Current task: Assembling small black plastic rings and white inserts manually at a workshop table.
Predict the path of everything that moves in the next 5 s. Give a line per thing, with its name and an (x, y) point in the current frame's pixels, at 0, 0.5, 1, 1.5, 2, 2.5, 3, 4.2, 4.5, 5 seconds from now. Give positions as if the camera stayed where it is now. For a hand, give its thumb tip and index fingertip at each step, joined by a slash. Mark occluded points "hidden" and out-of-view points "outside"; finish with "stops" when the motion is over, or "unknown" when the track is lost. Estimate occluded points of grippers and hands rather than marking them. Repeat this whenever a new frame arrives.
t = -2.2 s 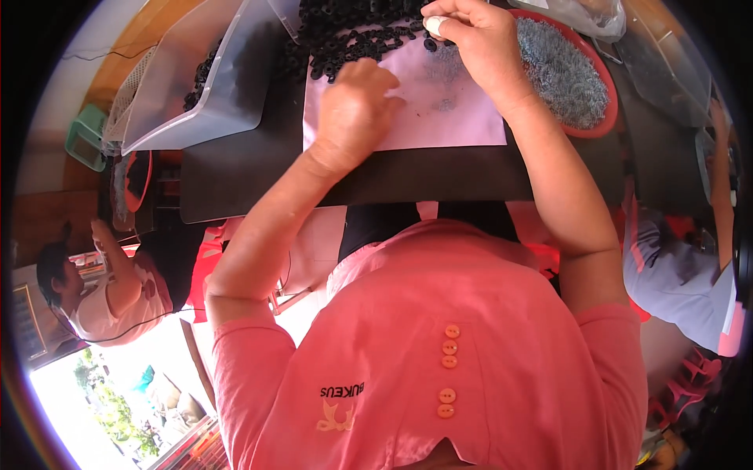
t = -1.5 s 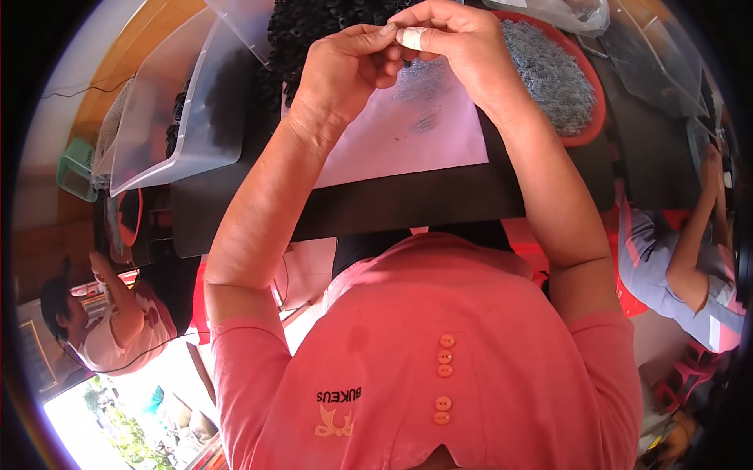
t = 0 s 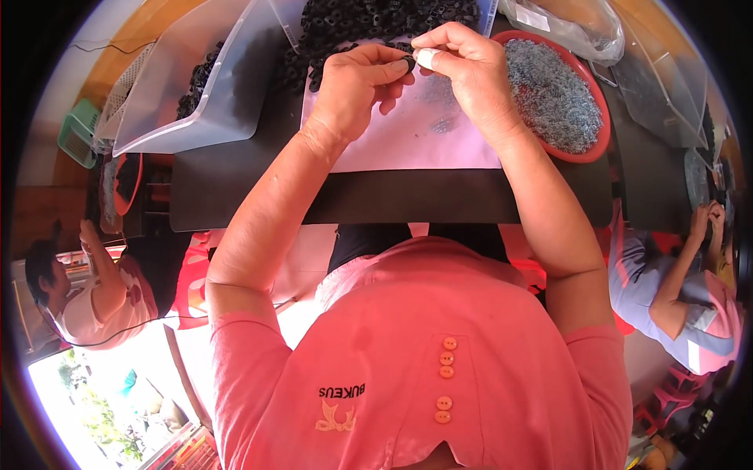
small black plastic ring: (408, 63) (335, 32) (352, 32) (354, 35) (392, 55) (396, 62) (391, 60) (398, 73) (396, 74) (397, 67)
small black plastic ring: hidden hidden hidden hidden (395, 39) (392, 48) (392, 52) (400, 66) (398, 69) (399, 62)
left hand: (401, 61)/(407, 61) (326, 34)/(336, 34) (349, 34)/(357, 34) (348, 36)/(354, 34) (383, 55)/(388, 55) (391, 62)/(394, 61) (389, 63)/(391, 61) (394, 77)/(393, 74) (394, 81)/(390, 78) (397, 72)/(395, 71)
right hand: (420, 56)/(415, 49) (428, 47)/(418, 35) (413, 63)/(405, 61) (356, 76)/(347, 72) (410, 40)/(398, 29) (409, 49)/(394, 39) (407, 56)/(394, 47) (413, 66)/(391, 52) (403, 72)/(385, 65) (413, 63)/(397, 52)

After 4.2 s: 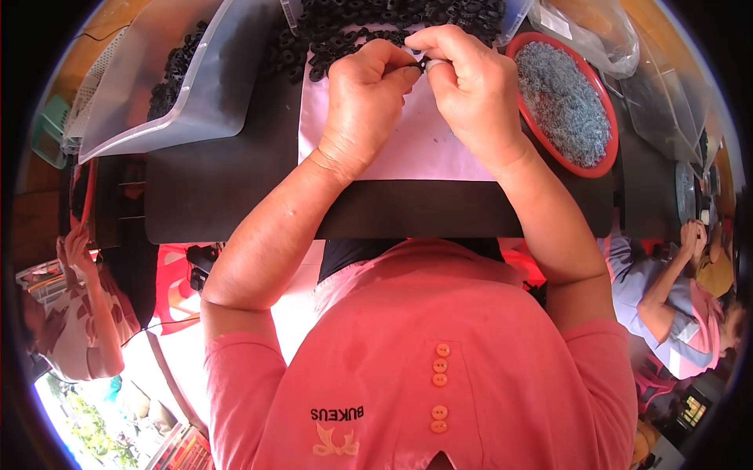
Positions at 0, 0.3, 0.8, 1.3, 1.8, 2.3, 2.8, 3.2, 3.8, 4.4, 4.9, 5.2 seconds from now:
small black plastic ring: (420, 67) (420, 70) (422, 61) (427, 61) (421, 65) (415, 57) (410, 51) (413, 47) (403, 38) hidden hidden hidden
small black plastic ring: (424, 60) (424, 64) (425, 55) (432, 53) (424, 61) (418, 55) (412, 49) (415, 43) (405, 34) hidden hidden hidden
left hand: (413, 71)/(411, 67) (414, 76)/(409, 72) (420, 66)/(416, 65) (421, 61)/(423, 61) (421, 68)/(416, 66) (417, 71)/(412, 72) (402, 52)/(405, 55) (401, 49)/(409, 56) (394, 37)/(398, 42) (367, 60)/(372, 45) (428, 93)/(424, 83) (428, 86)/(422, 76)
right hand: (441, 62)/(420, 44) (430, 68)/(417, 60) (441, 58)/(430, 46) (453, 50)/(439, 35) (444, 65)/(433, 57) (429, 73)/(420, 69) (425, 56)/(424, 26) (410, 66)/(421, 35) (403, 69)/(415, 29) (499, 8)/outside (473, 23)/(472, 14) (444, 51)/(441, 43)

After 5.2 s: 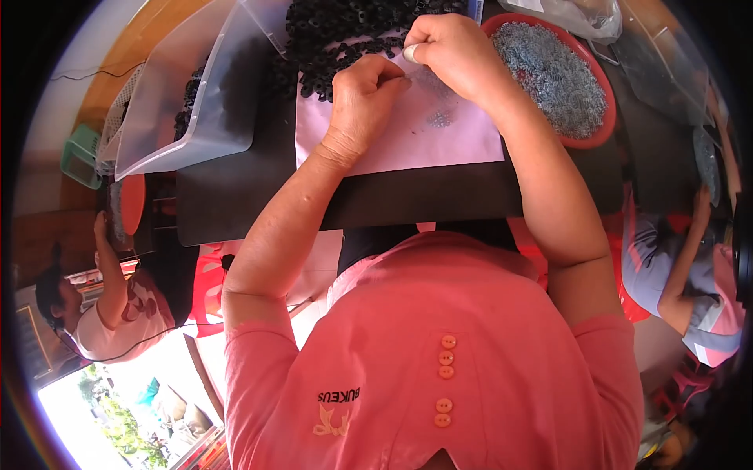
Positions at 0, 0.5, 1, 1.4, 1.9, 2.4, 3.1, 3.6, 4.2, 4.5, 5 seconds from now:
tiny silvery insert: hidden hidden hidden (399, 60) (396, 58) (397, 57) (404, 55) (409, 50) (416, 33) (414, 29) (389, 46)
left hand: (404, 85)/(398, 76) (396, 73)/(393, 72) (411, 100)/(405, 89) (403, 71)/(397, 62) (402, 66)/(399, 70) (386, 58)/(393, 68) (395, 59)/(395, 66) (401, 71)/(400, 85) (364, 37)/(358, 22) (365, 36)/(358, 30) (387, 60)/(386, 57)
right hand: (411, 50)/(409, 43) (413, 49)/(398, 41) (415, 54)/(401, 43) (402, 58)/(389, 48) (396, 53)/(390, 46) (400, 57)/(388, 45) (408, 51)/(394, 35) (421, 39)/(403, 26) (428, 31)/(417, 18) (429, 29)/(417, 16) (404, 46)/(387, 34)

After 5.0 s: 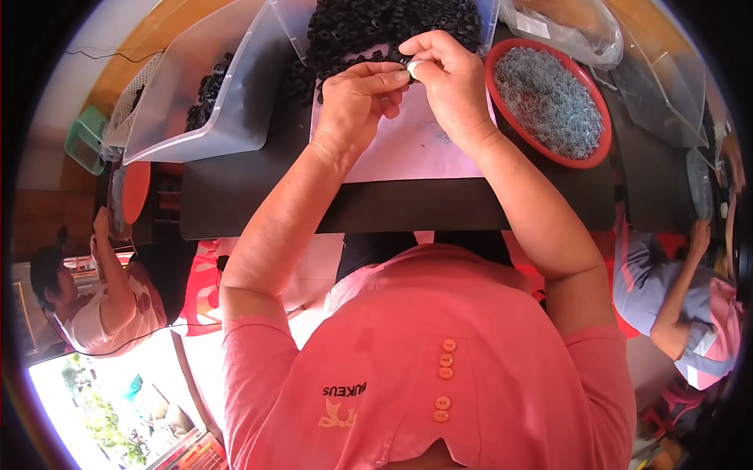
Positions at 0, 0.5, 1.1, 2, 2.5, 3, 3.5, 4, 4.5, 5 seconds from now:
small black plastic ring: (407, 70) (401, 75) (406, 82) (357, 45) (373, 59) (389, 69) (392, 70) (394, 72) (399, 75) (400, 79)
left hand: (404, 76)/(403, 73) (404, 80)/(396, 73) (407, 85)/(407, 82) (358, 48)/(358, 49) (374, 63)/(373, 61) (390, 73)/(389, 72) (393, 75)/(394, 76) (396, 77)/(396, 74) (402, 82)/(401, 80) (402, 88)/(401, 82)
right hand: (421, 64)/(406, 51) (424, 59)/(408, 48) (411, 69)/(404, 64) (388, 101)/(390, 97) (404, 60)/(399, 66) (401, 59)/(395, 60) (403, 63)/(394, 63) (408, 59)/(389, 50) (414, 64)/(385, 49) (413, 72)/(380, 63)

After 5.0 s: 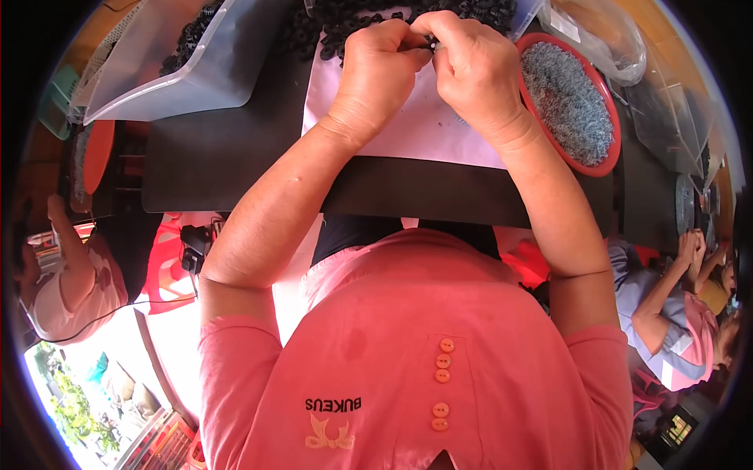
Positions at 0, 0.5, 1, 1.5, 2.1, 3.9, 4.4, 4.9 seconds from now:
left hand: (425, 56)/(424, 49) (420, 52)/(419, 46) (428, 51)/(424, 43) (427, 46)/(421, 45) (415, 36)/(417, 39) (481, 129)/(520, 115) (550, 260)/(581, 261) (543, 278)/(571, 269)
right hand: (448, 41)/(416, 23) (438, 43)/(421, 34) (440, 38)/(428, 26) (441, 39)/(425, 9) (428, 48)/(436, 34) outside outside outside

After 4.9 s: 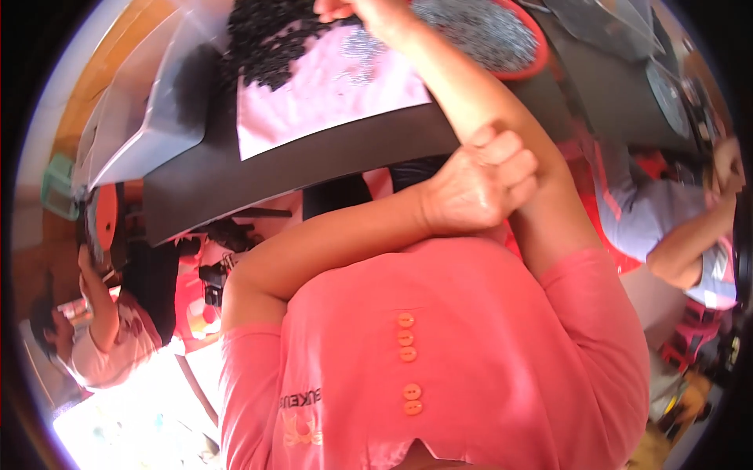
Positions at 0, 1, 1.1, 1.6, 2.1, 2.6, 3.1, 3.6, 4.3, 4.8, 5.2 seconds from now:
small black plastic ring: hidden hidden hidden hidden hidden hidden (249, 73) (292, 52) (306, 62) (302, 68) (294, 65)
tiny silvery insert: hidden hidden hidden hidden (297, 54) (309, 41) (308, 42) (299, 41) (299, 53) hidden hidden
left hand: (497, 199)/(521, 176) (451, 158)/(449, 147) (385, 112)/(382, 106) (327, 75)/(326, 68) (309, 63)/(300, 52) (246, 71)/(238, 69) (253, 76)/(247, 71) (289, 57)/(291, 46) (311, 67)/(291, 35) (306, 69)/(290, 37) (285, 65)/(279, 44)
right hand: outside outside outside outside (302, 50)/(305, 49) (311, 36)/(304, 33) (312, 35)/(304, 32) (304, 34)/(294, 28) (298, 45)/(288, 40) (297, 57)/(295, 52) (298, 74)/(293, 58)

